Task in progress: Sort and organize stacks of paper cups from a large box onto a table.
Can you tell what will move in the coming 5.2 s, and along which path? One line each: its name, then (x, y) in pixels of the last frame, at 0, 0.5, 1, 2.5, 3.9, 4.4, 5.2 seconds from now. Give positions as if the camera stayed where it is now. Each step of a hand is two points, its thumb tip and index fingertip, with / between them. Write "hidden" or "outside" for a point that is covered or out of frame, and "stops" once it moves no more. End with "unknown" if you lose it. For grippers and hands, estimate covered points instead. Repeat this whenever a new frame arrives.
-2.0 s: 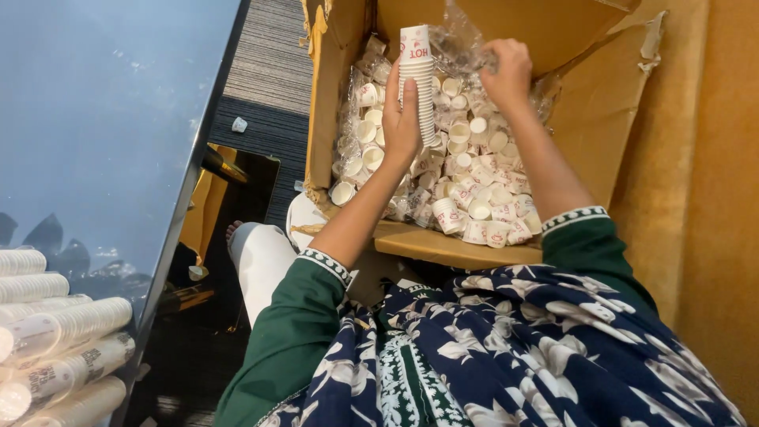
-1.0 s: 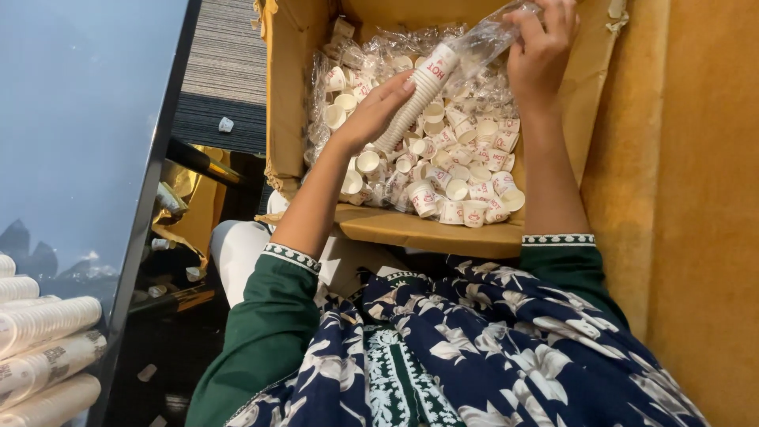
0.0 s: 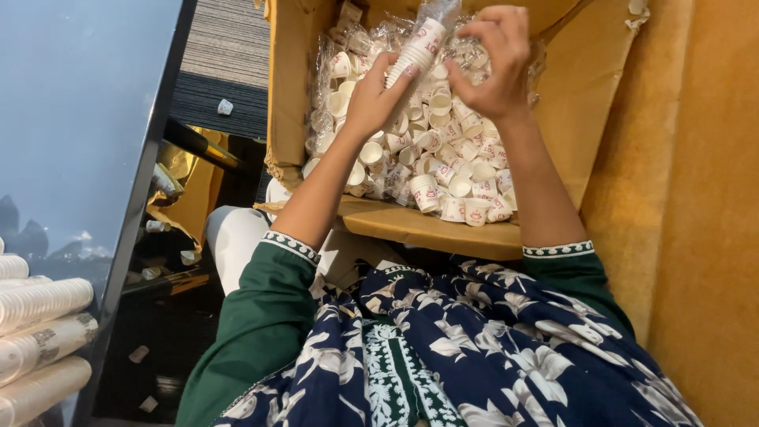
tall stack of white paper cups: (413, 64) (408, 59) (402, 69) (424, 87) (431, 84) (439, 90) (436, 80)
clear plastic sleeve: (432, 24) (419, 29) (417, 35) (423, 95) (431, 84) (439, 90) (436, 80)
left hand: (412, 69)/(403, 60) (409, 66)/(399, 67) (384, 57)/(403, 73) (404, 71)/(404, 86) (408, 63)/(406, 72) (409, 102)/(421, 82) (404, 82)/(410, 72)
right hand: (451, 60)/(465, 36) (425, 75)/(431, 68) (428, 77)/(422, 73) (442, 63)/(443, 63) (431, 124)/(435, 52) (438, 118)/(436, 75) (434, 112)/(437, 66)

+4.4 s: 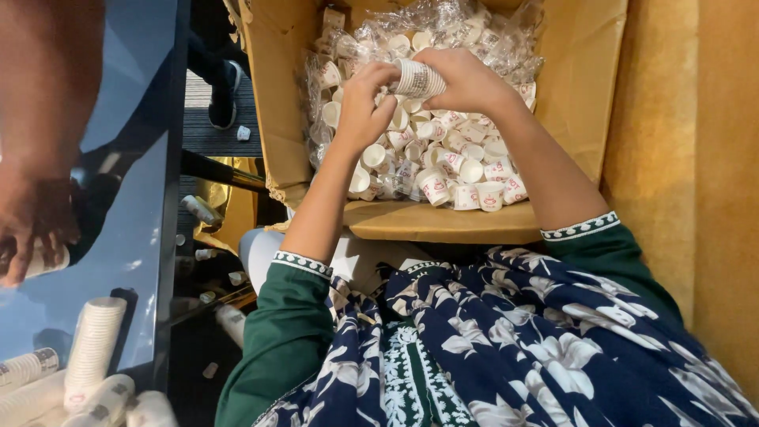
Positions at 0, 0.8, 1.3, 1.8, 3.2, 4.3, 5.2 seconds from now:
tall stack of white paper cups: (419, 79) (414, 70) (416, 78) (405, 96) (51, 171) hidden hidden
clear plastic sleeve: (419, 79) (414, 70) (416, 78) (405, 96) (59, 168) hidden hidden
left hand: (389, 98)/(397, 76) (381, 80)/(384, 69) (402, 85)/(398, 68) (355, 59)/(362, 69) (105, 140)/(44, 195) (196, 127)/(130, 161) (399, 117)/(400, 115)
right hand: (425, 108)/(413, 65) (419, 102)/(413, 56) (419, 110)/(413, 62) (438, 93)/(396, 75) (432, 81)/(425, 37) (434, 135)/(421, 110) (448, 98)/(443, 78)

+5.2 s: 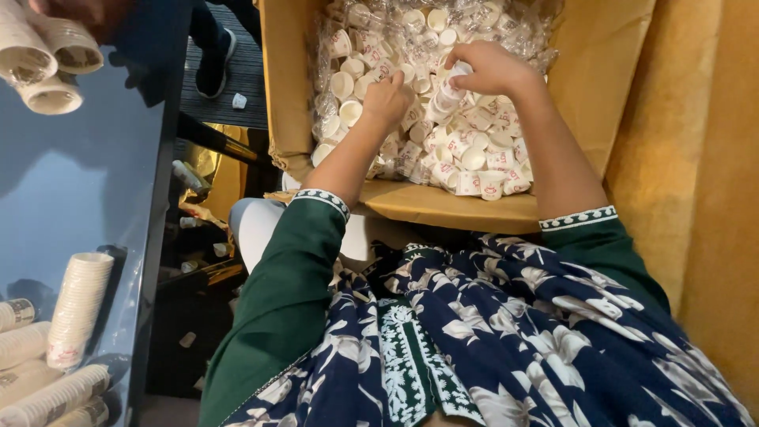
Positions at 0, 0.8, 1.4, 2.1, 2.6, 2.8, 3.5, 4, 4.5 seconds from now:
stack of white paper cups: (448, 95) (432, 44) (397, 28) (396, 36) (397, 47) (394, 49) (365, 21) (370, 26) (374, 28)
left hand: (400, 101)/(402, 100) (416, 56)/(421, 58) (396, 33)/(390, 47) (397, 44)/(384, 23) (394, 41)/(393, 24) (403, 37)/(399, 24) (365, 6)/(360, 4) (370, 14)/(365, 11) (376, 17)/(370, 14)
right hand: (454, 86)/(450, 64) (443, 45)/(445, 19) (431, 120)/(417, 104) (443, 109)/(433, 94) (427, 40)/(418, 22) (425, 38)/(418, 19) (405, 125)/(404, 103) (422, 166)/(424, 156) (430, 178)/(421, 173)

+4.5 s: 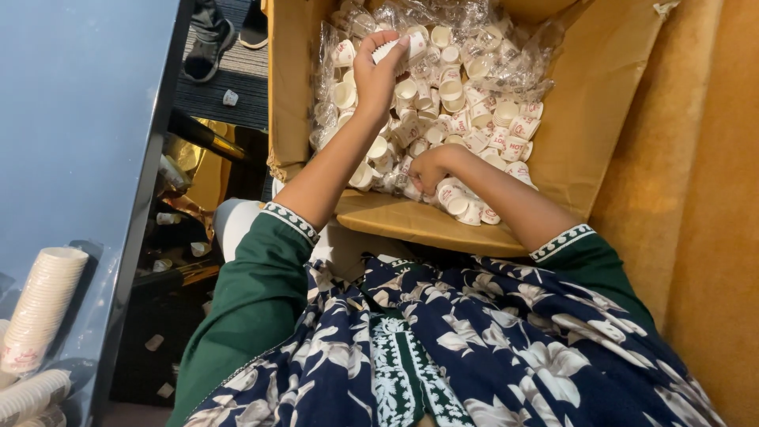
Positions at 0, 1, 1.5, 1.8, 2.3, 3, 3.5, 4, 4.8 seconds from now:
stack of white paper cups: (398, 50) (403, 53) (401, 54) (402, 58) (412, 49) (408, 53) (417, 58) (412, 57) (426, 59)
white paper cups marked HOT: hidden hidden hidden hidden (456, 47) (441, 33) hidden hidden hidden
left hand: (403, 41)/(395, 36) (408, 41)/(402, 38) (406, 41)/(399, 38) (407, 47)/(402, 45) (401, 36)/(398, 33) (407, 38)/(417, 20) (430, 51)/(424, 36) (424, 48)/(418, 41) (436, 46)/(435, 40)
right hand: (435, 196)/(425, 191) (457, 126)/(458, 107) (469, 181)/(461, 163) (462, 154)/(460, 133) (446, 65)/(453, 50) (470, 19)/(437, 40) (447, 39)/(433, 41) (452, 131)/(443, 123) (456, 80)/(463, 53)

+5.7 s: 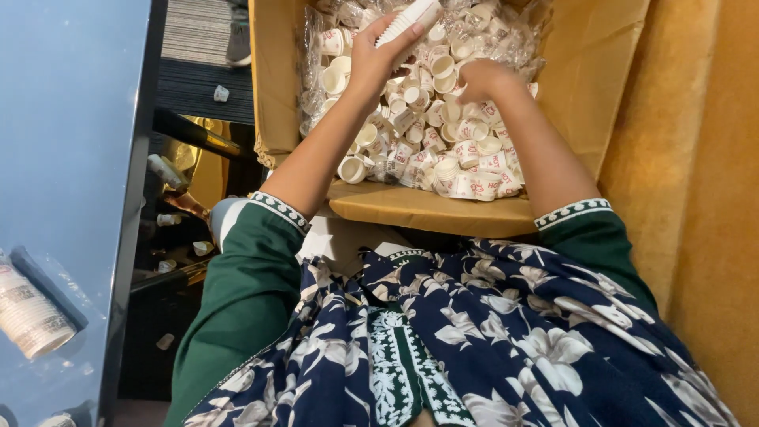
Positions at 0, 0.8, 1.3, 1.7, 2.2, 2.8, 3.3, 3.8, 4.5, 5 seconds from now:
stack of white paper cups: (408, 26) (420, 29) (406, 43) (412, 42) (418, 47) (418, 47) (423, 31) (374, 21) (421, 42) (408, 20)
short stack of paper cups: hidden hidden hidden (462, 88) outside outside hidden hidden hidden hidden
left hand: (418, 29)/(411, 16) (424, 39)/(418, 32) (419, 38)/(413, 28) (420, 39)/(421, 38) (427, 45)/(425, 33) (425, 30)/(425, 16) (421, 31)/(419, 8) outside (429, 41)/(429, 24) (415, 22)/outside
right hand: (460, 105)/(463, 84) (452, 14)/(454, 8) (471, 66)/(477, 57) (463, 100)/(457, 91) outside/(462, 6) (449, 9)/(440, 5) (440, 25)/(433, 10) (376, 135)/(364, 127) outside (437, 5)/outside

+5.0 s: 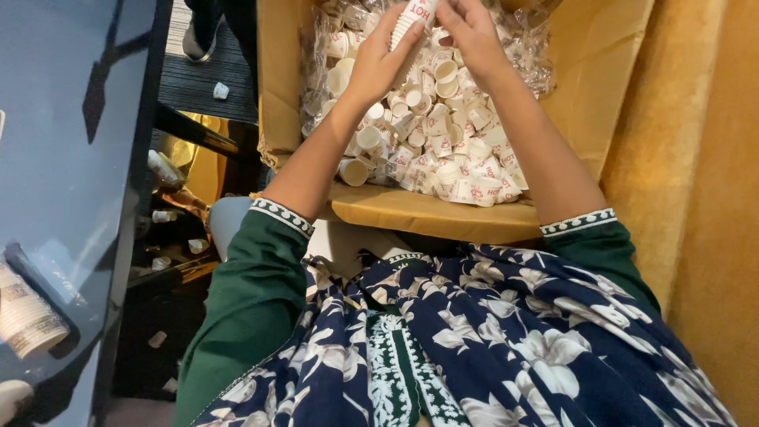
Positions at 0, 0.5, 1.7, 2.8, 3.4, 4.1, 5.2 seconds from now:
stack of white paper cups: (413, 24) (417, 30) (420, 46) stops
left hand: (420, 26)/(414, 1) (422, 31)/(417, 17) (423, 38)/(419, 21) (423, 41)/(423, 28) (427, 43)/(426, 29) (428, 48)/(428, 34) (421, 41)/(418, 22)
right hand: (442, 9)/outside (454, 123)/(447, 113) (459, 97)/(445, 100) (466, 123)/(450, 65) (449, 116)/(453, 84) (456, 108)/(450, 86) (449, 22)/(441, 0)

